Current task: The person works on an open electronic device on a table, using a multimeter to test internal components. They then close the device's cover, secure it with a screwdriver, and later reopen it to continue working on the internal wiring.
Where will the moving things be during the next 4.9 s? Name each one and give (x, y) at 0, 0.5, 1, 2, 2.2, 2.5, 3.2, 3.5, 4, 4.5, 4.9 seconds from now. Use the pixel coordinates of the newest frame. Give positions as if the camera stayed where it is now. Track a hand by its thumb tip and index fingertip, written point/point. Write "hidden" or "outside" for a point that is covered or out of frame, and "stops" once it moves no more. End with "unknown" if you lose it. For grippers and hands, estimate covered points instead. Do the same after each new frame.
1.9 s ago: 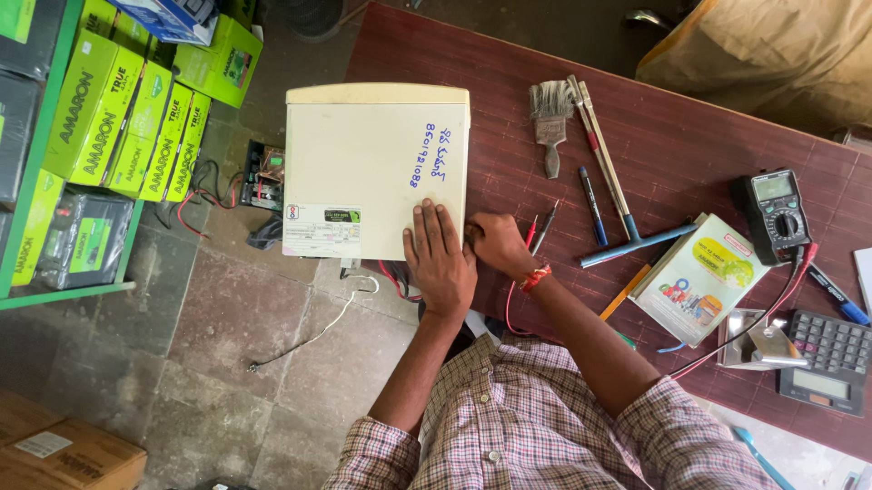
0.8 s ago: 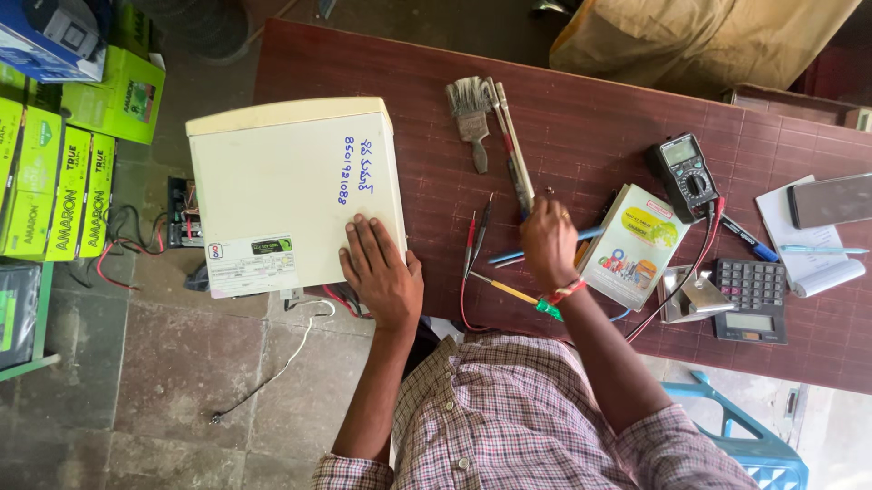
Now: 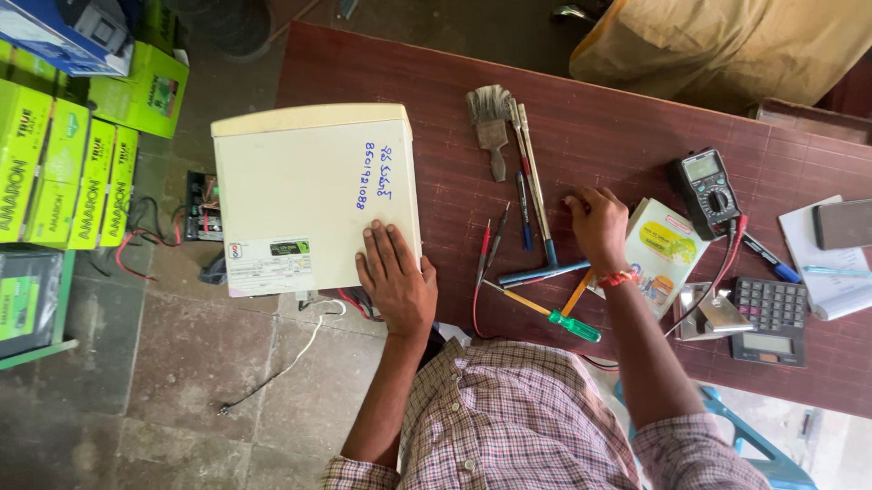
left hand: (420, 258)/(389, 226) (435, 216)/(386, 171) (434, 175)/(394, 127) (443, 176)/(401, 127) (444, 176)/(402, 126) (442, 176)/(403, 128) (440, 176)/(399, 127) (439, 172)/(399, 125) stops
right hand: (571, 197)/(576, 193) (566, 173)/(569, 174) (439, 152)/(438, 146) (445, 152)/(441, 151) (446, 151)/(441, 150) (451, 154)/(442, 154) (442, 154)/(440, 153) stops

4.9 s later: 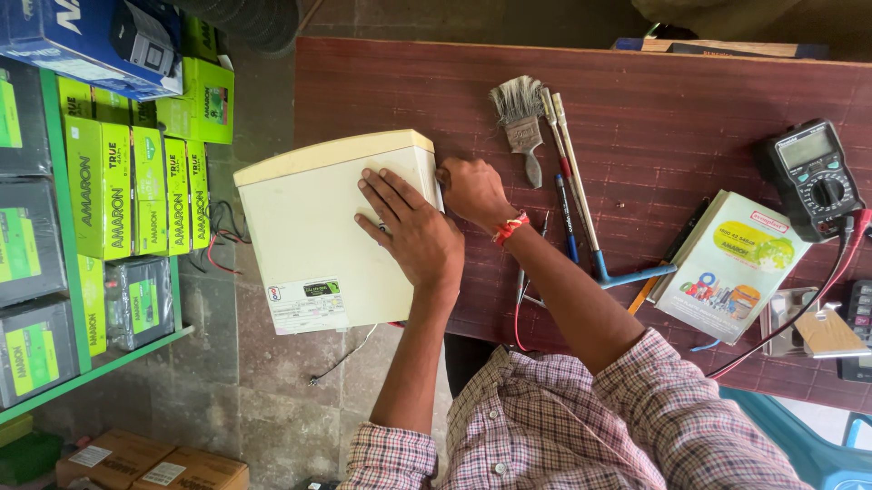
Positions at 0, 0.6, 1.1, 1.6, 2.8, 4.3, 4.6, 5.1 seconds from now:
left hand: (431, 211)/(381, 172) (430, 212)/(381, 171) (431, 211)/(381, 172) (427, 211)/(377, 173) (407, 263)/(394, 244) (338, 368)/(352, 362) (366, 315)/(373, 312) (373, 308)/(376, 304)
right hand: (445, 174)/(447, 176) (439, 180)/(443, 177) (450, 173)/(446, 173) (441, 180)/(443, 174) (596, 219)/(586, 208) (322, 366)/(302, 361) (281, 295)/(278, 275) (288, 291)/(296, 278)

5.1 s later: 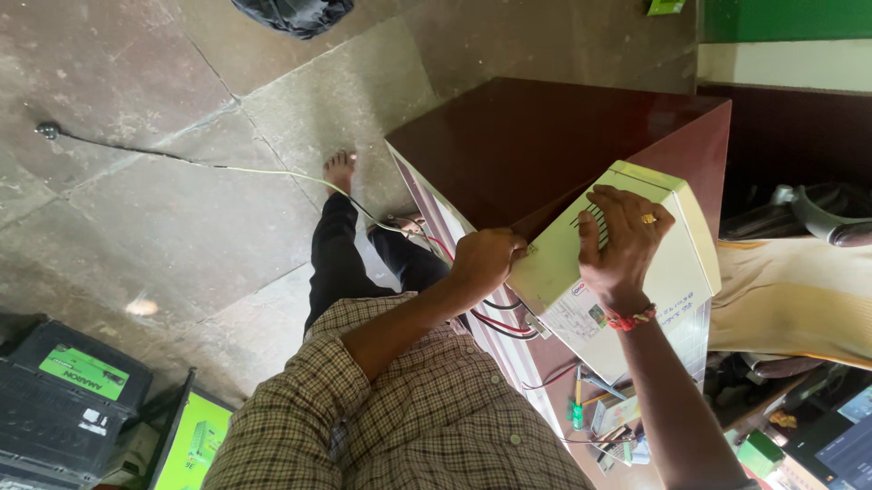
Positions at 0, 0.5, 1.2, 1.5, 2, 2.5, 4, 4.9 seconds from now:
left hand: (527, 254)/(524, 250) (515, 254)/(522, 253) (518, 252)/(516, 251) (516, 257)/(522, 249) (518, 248)/(514, 245) (519, 249)/(520, 244) (487, 251)/(489, 240) (530, 281)/(537, 279)
right hand: (588, 210)/(591, 199) (584, 210)/(590, 199) (588, 210)/(595, 198) (589, 208)/(597, 197) (590, 209)/(594, 196) (592, 207)/(597, 195) (615, 384)/(619, 378) (545, 289)/(545, 282)

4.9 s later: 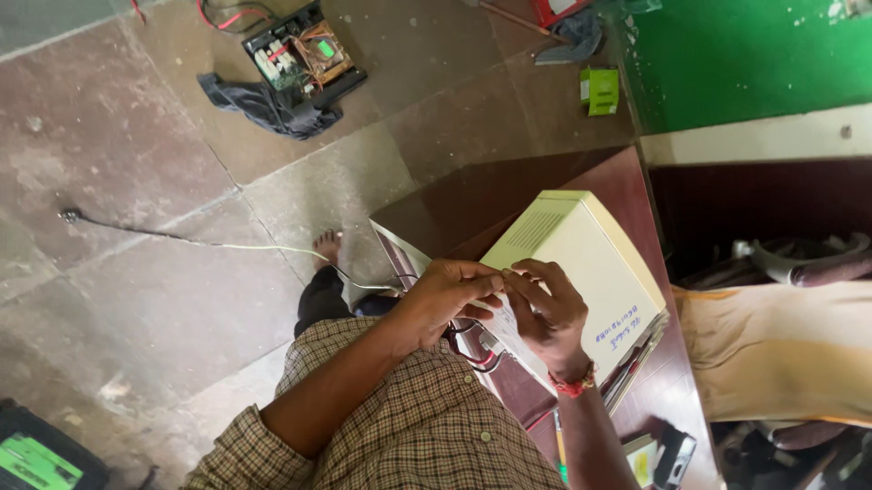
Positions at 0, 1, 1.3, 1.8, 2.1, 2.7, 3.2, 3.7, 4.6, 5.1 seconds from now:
left hand: (497, 280)/(505, 283) (520, 222)/(520, 222) (517, 223)/(520, 224) (515, 218)/(517, 218) (514, 218)/(519, 218) (515, 219)/(517, 219) (518, 218)/(516, 219) (515, 216)/(514, 218) (520, 214)/(517, 219) (513, 217)/(520, 217)
right hand: (510, 281)/(508, 272) (572, 194)/(578, 187) stops

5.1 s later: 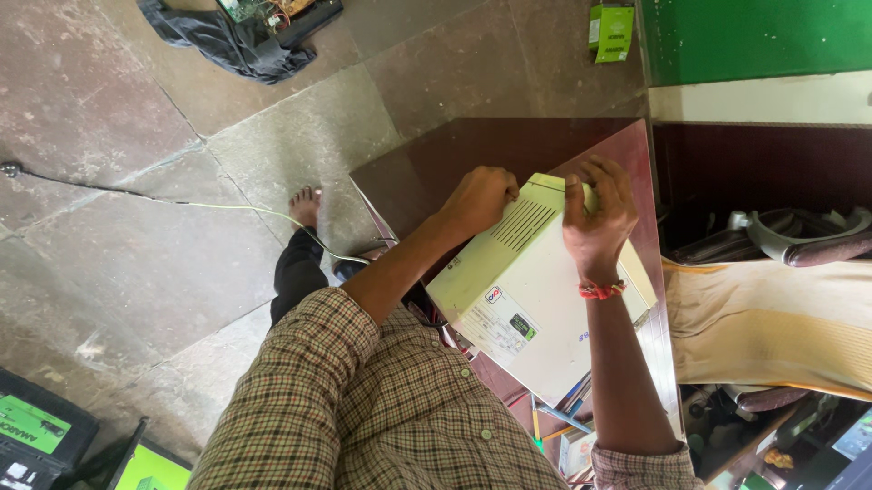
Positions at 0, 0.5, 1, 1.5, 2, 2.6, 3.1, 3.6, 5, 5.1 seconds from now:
right hand: (576, 176)/(585, 167) (576, 176)/(585, 167) (583, 175)/(580, 196) (586, 174)/(582, 208) (584, 175)/(583, 208) (576, 180)/(578, 172) (572, 186)/(577, 176) (569, 198)/(582, 171) stops

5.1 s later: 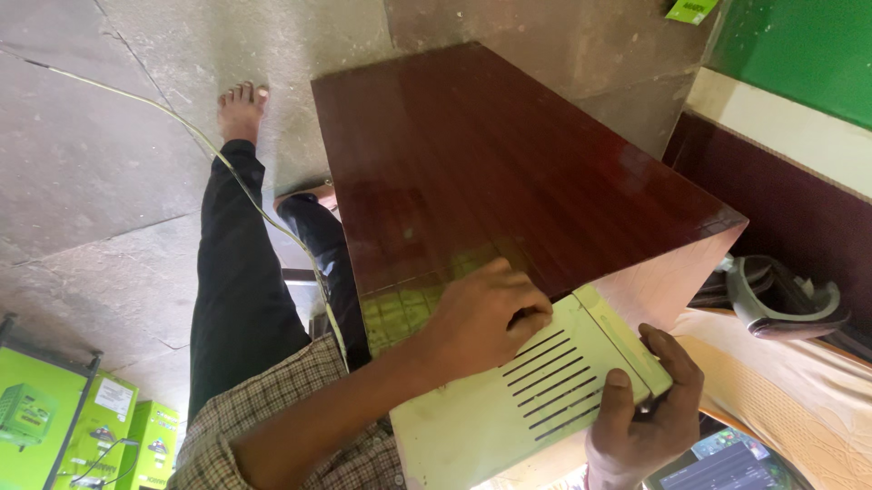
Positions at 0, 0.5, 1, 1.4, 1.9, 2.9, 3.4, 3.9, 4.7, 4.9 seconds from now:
green-handled screwdriver: outside outside outside outside outside outside outside outside (491, 485) (481, 483)
left hand: (545, 320)/(541, 318) (547, 319)/(546, 318) (549, 318)/(541, 311) (545, 318)/(540, 312) (548, 314)/(549, 307) (546, 310)/(540, 303) (542, 306)/(571, 296) (378, 430)/(381, 388) (562, 416)/(521, 350) (560, 437)/(570, 458)
right hand: (623, 370)/(655, 341) (623, 367)/(653, 340) (615, 366)/(650, 338) (618, 362)/(650, 339) (617, 363)/(650, 339) (615, 357)/(650, 336) (636, 335)/(673, 322) (585, 451)/(581, 447) (445, 432)/(453, 427) (439, 441)/(444, 433)

